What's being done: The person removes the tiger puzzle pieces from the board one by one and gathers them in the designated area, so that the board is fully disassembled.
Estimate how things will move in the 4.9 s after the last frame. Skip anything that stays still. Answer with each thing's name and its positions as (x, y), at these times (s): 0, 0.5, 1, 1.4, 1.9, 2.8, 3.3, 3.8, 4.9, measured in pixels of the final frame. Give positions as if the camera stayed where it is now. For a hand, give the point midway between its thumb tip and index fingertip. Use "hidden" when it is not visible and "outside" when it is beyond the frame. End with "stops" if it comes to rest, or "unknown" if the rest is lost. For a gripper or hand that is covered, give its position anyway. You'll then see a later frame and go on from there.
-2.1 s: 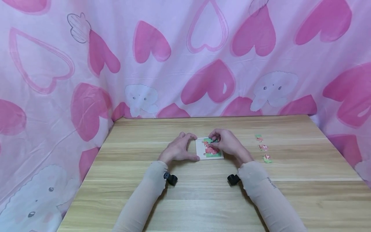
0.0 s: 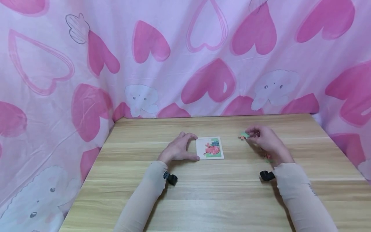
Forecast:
right hand: (249, 137) (248, 138) (248, 139) (247, 139) (247, 139) (235, 119) (216, 135) (211, 143) (210, 149)

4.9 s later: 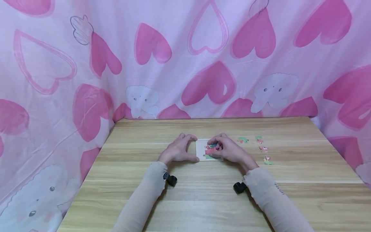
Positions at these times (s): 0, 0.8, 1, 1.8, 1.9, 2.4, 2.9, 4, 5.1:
red and white tiger puzzle piece: (209, 149) (209, 148) (209, 148) (209, 148) (209, 147) (209, 147) (210, 145) (245, 139) (246, 148)
right hand: (210, 150) (210, 148) (209, 148) (210, 148) (210, 148) (211, 147) (211, 145) (248, 139) (248, 149)

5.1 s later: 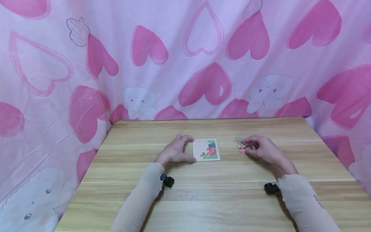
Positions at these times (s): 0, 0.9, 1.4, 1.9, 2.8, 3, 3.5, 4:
right hand: (245, 148) (244, 149) (244, 149) (245, 143) (219, 134) (213, 139) (206, 147) (206, 151)

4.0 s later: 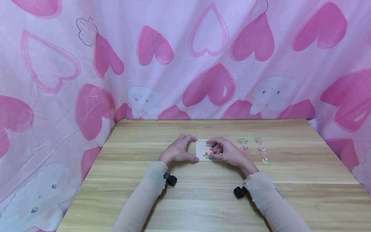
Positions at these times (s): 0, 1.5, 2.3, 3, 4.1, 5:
green and red tiger paw puzzle piece: (208, 156) (208, 155) (207, 155) (208, 154) (233, 135) (247, 151)
right hand: (209, 151) (208, 157) (207, 156) (208, 155) (234, 137) (250, 153)

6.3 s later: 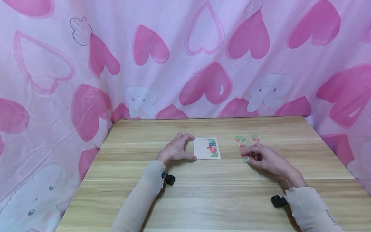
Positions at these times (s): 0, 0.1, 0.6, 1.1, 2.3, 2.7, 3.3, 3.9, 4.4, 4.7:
right hand: (247, 160) (247, 160) (247, 158) (251, 152) (219, 131) (214, 138) (211, 144) stops

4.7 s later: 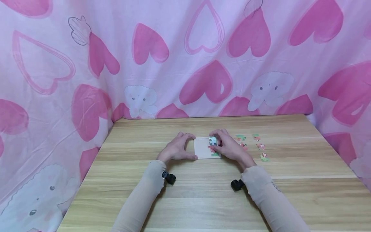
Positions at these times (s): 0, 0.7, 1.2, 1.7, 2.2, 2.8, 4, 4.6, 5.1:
green and blue corner puzzle piece: (213, 140) (214, 141) (214, 139) (220, 133) (229, 129) (228, 136) (227, 138) stops
right hand: (212, 142) (214, 141) (216, 140) (222, 134) (229, 130) (230, 135) (229, 137) (227, 131) (221, 132)

